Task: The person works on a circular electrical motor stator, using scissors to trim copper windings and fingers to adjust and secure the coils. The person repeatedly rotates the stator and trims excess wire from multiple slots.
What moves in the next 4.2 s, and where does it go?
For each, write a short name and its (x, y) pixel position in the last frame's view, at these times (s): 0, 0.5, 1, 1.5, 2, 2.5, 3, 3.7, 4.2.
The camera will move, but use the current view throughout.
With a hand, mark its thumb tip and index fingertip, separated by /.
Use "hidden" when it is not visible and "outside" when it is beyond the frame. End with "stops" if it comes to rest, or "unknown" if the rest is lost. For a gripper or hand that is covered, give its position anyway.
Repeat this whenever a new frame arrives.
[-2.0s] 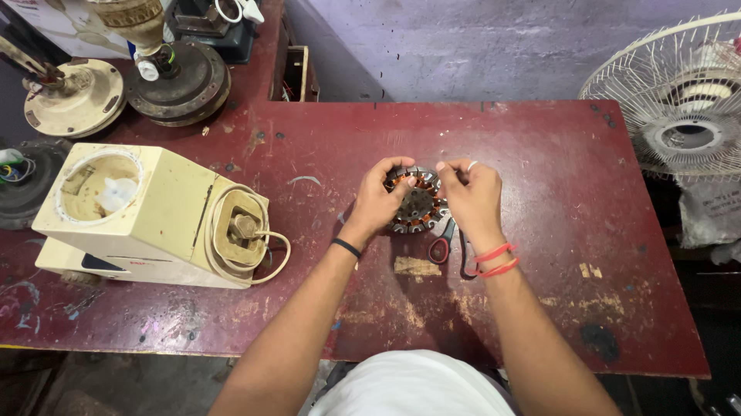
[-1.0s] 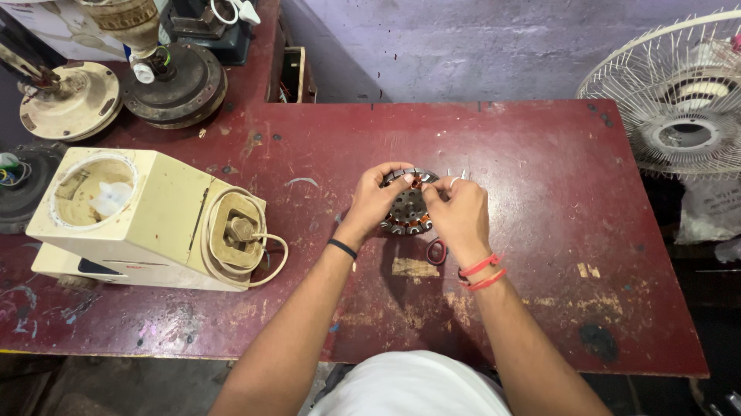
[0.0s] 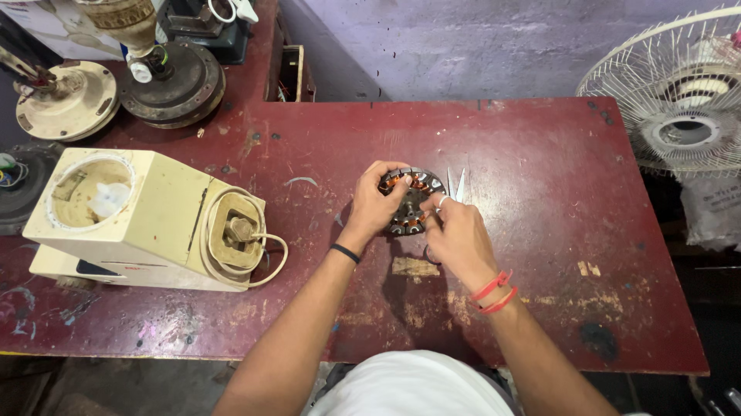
left hand: (407, 179)/(405, 171) (412, 180)/(413, 172) (420, 179)/(416, 173) (418, 180)/(414, 175) (413, 182)/(410, 161) (399, 195)/(415, 193) (406, 184)/(405, 172) (406, 178)/(407, 167) (404, 182)/(406, 166)
right hand: (434, 216)/(425, 208) (430, 221)/(422, 210) (426, 221)/(420, 214) (423, 220)/(419, 213) (427, 226)/(420, 219) (429, 219)/(422, 214) (419, 166)/(416, 161) (420, 167)/(422, 162) (434, 181)/(433, 177)

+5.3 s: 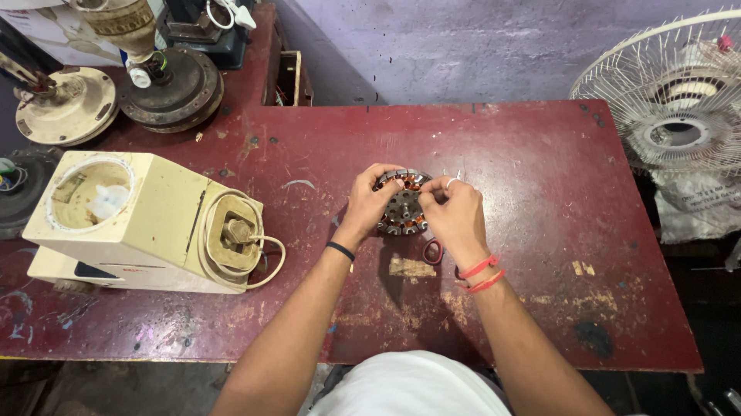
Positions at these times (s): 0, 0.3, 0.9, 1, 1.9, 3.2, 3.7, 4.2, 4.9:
right hand: (426, 193)/(425, 192) (425, 200)/(424, 200) (423, 200)/(418, 197) (423, 201)/(416, 201) (417, 198)/(417, 201) (415, 239)/(415, 240) (420, 334)/(421, 344) (418, 412)/(404, 396) (430, 201)/(438, 175)

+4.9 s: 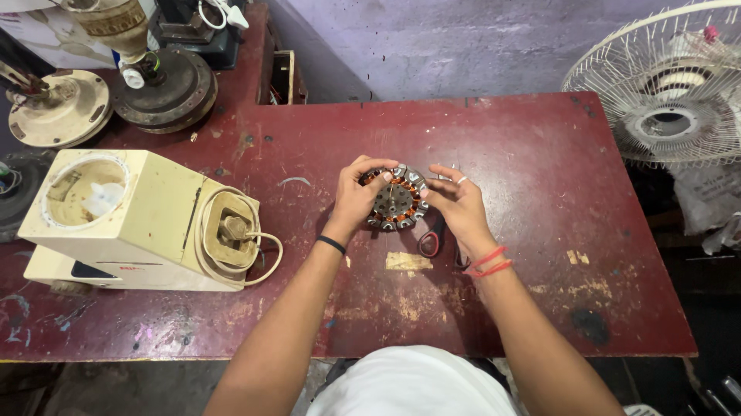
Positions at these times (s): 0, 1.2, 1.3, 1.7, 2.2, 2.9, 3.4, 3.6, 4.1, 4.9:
red and black handled scissors: (440, 230) (440, 230) (440, 230) (440, 230) (440, 230) (440, 230) (440, 230) (446, 216) (484, 205) (461, 154)
left hand: (390, 177)/(395, 165) (383, 178)/(382, 166) (379, 183)/(378, 170) (391, 173)/(390, 148) (396, 181)/(395, 162) (398, 182)/(398, 165) stops
right hand: (425, 196)/(432, 170) (420, 196)/(426, 174) (418, 193)/(426, 169) (413, 187)/(420, 163) (412, 185)/(416, 167) (409, 185)/(414, 170) (452, 194)/(439, 176) (466, 216)/(444, 202) (500, 222)/(506, 212) (457, 170)/(455, 167)

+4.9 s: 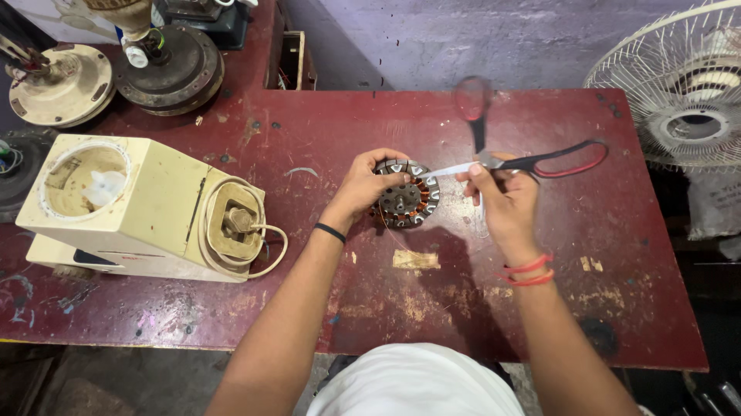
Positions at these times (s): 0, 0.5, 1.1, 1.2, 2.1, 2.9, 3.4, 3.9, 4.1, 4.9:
red and black handled scissors: (490, 161) (469, 162) (456, 167) (457, 172) (454, 172) (441, 209) (430, 207) (432, 202) (439, 198) (451, 192)
right hand: (473, 168)/(472, 165) (457, 163)/(457, 162) (446, 172)/(452, 166) (447, 175)/(453, 169) (437, 186)/(437, 183) (426, 214)/(428, 204) (425, 219)/(419, 201) (414, 218)/(416, 201) (420, 211)/(418, 199) (430, 198)/(425, 190)

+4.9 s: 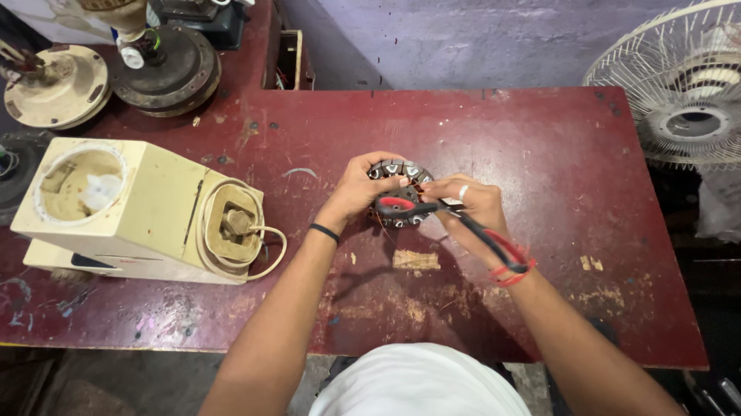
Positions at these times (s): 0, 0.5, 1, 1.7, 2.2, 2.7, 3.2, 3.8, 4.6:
round motor stator with copper windings: (401, 193) (402, 196) (398, 198) (386, 195) (386, 196) (400, 200) (411, 196) stops
red and black handled scissors: (446, 208) (473, 197) (474, 219) (419, 226) (406, 226) (451, 213) (481, 199) (460, 215) (481, 213)
left hand: (405, 181)/(404, 165) (406, 185)/(406, 168) (397, 184)/(397, 168) (380, 178)/(381, 164) (380, 179)/(381, 165) (396, 192)/(401, 167) (411, 189)/(416, 164) stops
right hand: (429, 202)/(424, 194) (439, 194)/(438, 180) (441, 199)/(441, 193) (411, 218)/(402, 200) (402, 220)/(389, 201) (438, 210)/(427, 198) (447, 190)/(445, 177) (441, 202)/(440, 195) (452, 200)/(454, 197)

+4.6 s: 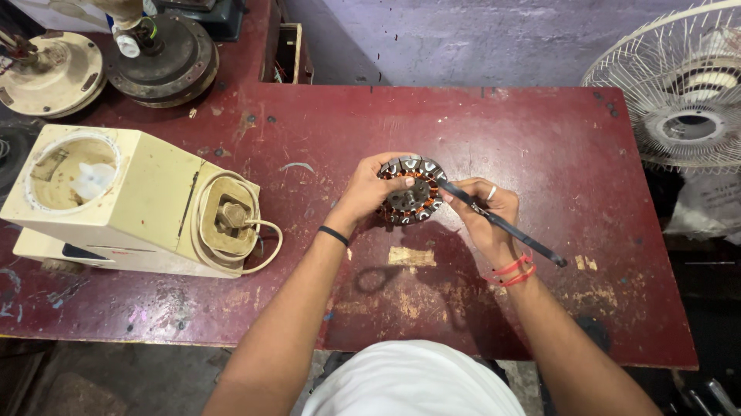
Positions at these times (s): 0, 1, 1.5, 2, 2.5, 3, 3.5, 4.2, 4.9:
red and black handled scissors: (477, 207) (518, 208) (506, 213) stops
left hand: (411, 182)/(416, 161) (377, 187)/(375, 159) (401, 184)/(395, 161) (399, 179)/(419, 158) (411, 183)/(409, 173) (410, 174)/(408, 147) (406, 166)/(407, 152) (398, 169)/(403, 157) (402, 170)/(401, 159)
right hand: (448, 194)/(449, 192) (507, 210)/(506, 216) (479, 193)/(481, 187) (408, 222)/(406, 218) (435, 169)/(431, 171) (426, 143)/(427, 139) (435, 160)/(436, 155) (428, 193)/(421, 189) (434, 226)/(428, 224)

